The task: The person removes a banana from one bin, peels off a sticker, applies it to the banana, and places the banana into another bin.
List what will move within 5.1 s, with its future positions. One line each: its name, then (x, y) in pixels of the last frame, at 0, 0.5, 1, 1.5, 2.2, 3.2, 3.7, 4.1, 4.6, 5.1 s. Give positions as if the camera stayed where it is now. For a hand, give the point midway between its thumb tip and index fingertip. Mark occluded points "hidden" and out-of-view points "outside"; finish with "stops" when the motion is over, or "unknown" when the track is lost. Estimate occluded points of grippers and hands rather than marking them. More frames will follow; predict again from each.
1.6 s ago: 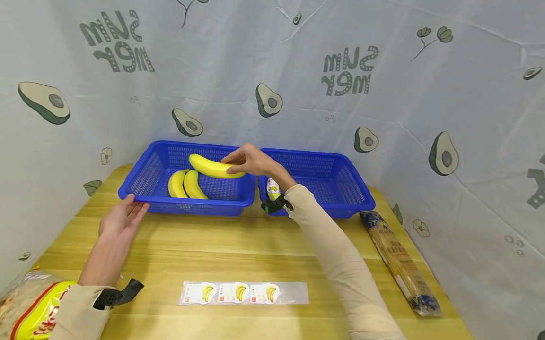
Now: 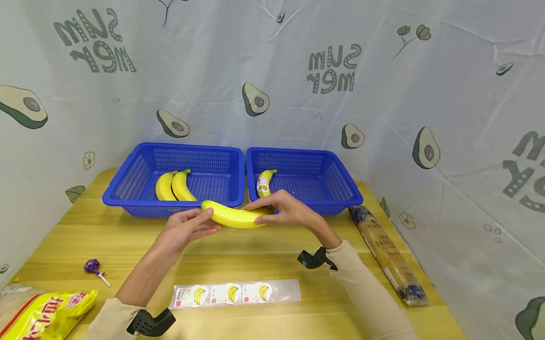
yellow banana: (233, 218) (242, 232) (245, 239) (247, 242) (250, 240) (255, 234) stops
white sticker backing strip: (237, 294) (237, 294) (237, 294) (237, 294) (237, 294) (235, 296) (240, 284) (243, 265) (244, 257) (244, 250)
white sticker with banana picture: (257, 293) (257, 293) (257, 293) (257, 293) (257, 293) (256, 294) (263, 282) (265, 262) (264, 253) (263, 247)
left hand: (223, 213) (230, 229) (234, 240) (233, 245) (256, 273) (252, 302) (260, 287) (261, 267) (263, 257) (259, 250)
right hand: (259, 218) (267, 237) (267, 244) (268, 247) (269, 247) (268, 244) (271, 235) (274, 245) (266, 251) (265, 246)

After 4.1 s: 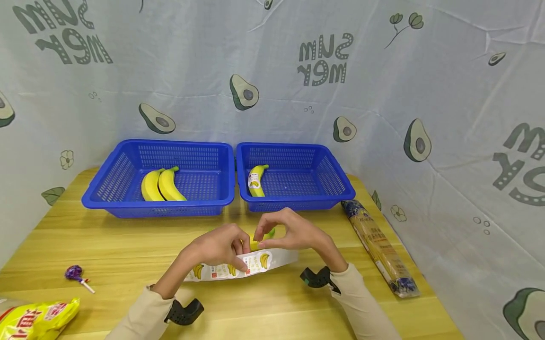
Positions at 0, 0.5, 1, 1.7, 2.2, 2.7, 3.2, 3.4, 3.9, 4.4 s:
white sticker backing strip: (236, 266) (236, 258) (236, 252) (237, 251) (236, 249) (235, 248) (236, 251) (233, 257) (234, 271) (233, 271)
white sticker with banana picture: (258, 262) (257, 252) (256, 247) (258, 247) (255, 248) (253, 248) (257, 246) (258, 240) stops
left hand: (254, 268) (256, 258) (252, 251) (254, 241) (254, 238) (249, 242) (246, 248) (246, 255) (248, 267) (246, 262)
right hand: (267, 245) (259, 251) (258, 246) (261, 246) (265, 247) (273, 243) (275, 240) (278, 236) stops

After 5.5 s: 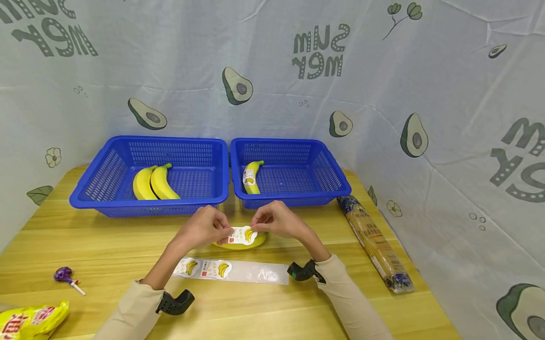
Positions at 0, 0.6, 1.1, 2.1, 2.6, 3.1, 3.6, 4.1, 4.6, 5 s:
yellow banana: (238, 242) (238, 242) (238, 242) (239, 243) (239, 242) (240, 243) (242, 244) (254, 246) (259, 241) (271, 232)
white sticker with banana picture: (243, 235) (242, 238) (241, 238) (240, 242) (241, 241) (241, 241) (245, 242) (253, 244) (260, 240) (274, 231)
left hand: (239, 237) (238, 238) (237, 240) (246, 243) (245, 244) (234, 242) (239, 246) (250, 244) (258, 232) (253, 218)
right hand: (262, 231) (260, 233) (259, 233) (250, 242) (252, 243) (258, 244) (262, 233) (268, 230) (273, 241) (286, 230)

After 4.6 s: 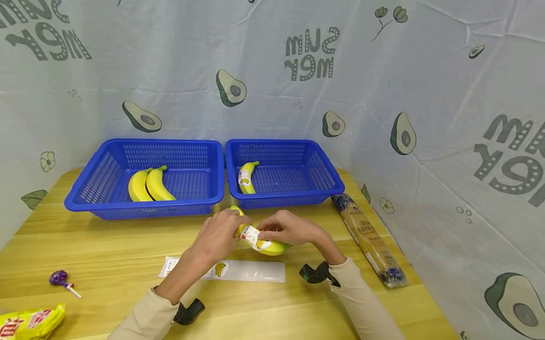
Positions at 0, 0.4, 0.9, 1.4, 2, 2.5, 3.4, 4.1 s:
yellow banana: (254, 237) (266, 228) (267, 201) (264, 181) (262, 163) (261, 161) (262, 173) (258, 177)
white sticker with banana picture: (255, 238) (269, 229) (268, 202) (265, 183) (262, 158) (260, 155) (261, 169) (257, 175)
left hand: (253, 230) (248, 217) (250, 205) (243, 196) stops
right hand: (268, 239) (281, 228) (282, 201) (278, 181) (277, 156) (272, 155) (272, 172) (270, 179)

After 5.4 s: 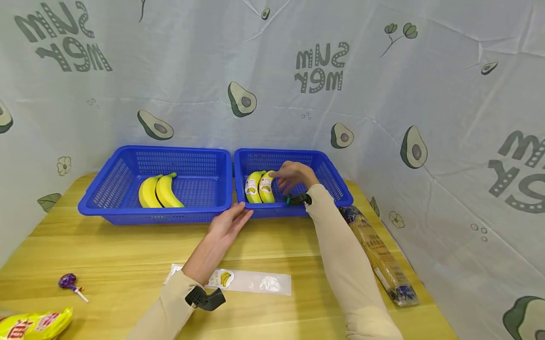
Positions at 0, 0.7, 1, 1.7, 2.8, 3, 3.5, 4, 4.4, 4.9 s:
yellow banana: (164, 192) (164, 192) (164, 192) (164, 192) (164, 192) (164, 192) (164, 192) (151, 195) (149, 195) (165, 194)
left hand: (249, 205) (249, 219) (232, 223) (166, 219) (107, 209) (101, 205) stops
right hand: (282, 175) (281, 167) (273, 164) (226, 162) (184, 181) (181, 185) (177, 189) (168, 196) (168, 206) (173, 194)

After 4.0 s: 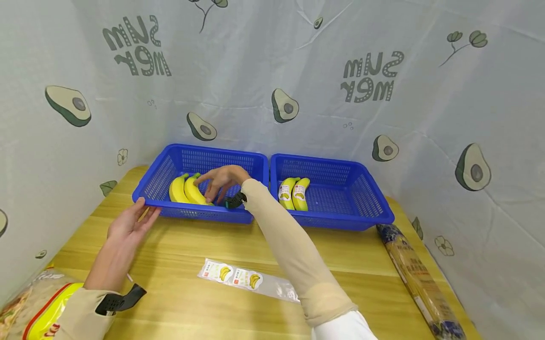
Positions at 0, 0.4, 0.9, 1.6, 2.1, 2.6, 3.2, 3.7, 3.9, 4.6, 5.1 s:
yellow banana: (192, 191) (191, 191) (206, 192) (213, 182) (229, 196) (254, 222) (261, 241) (268, 254) stops
right hand: (207, 193) (207, 204) (213, 193) (235, 183) (257, 197) (281, 222) (289, 244) (295, 258) stops

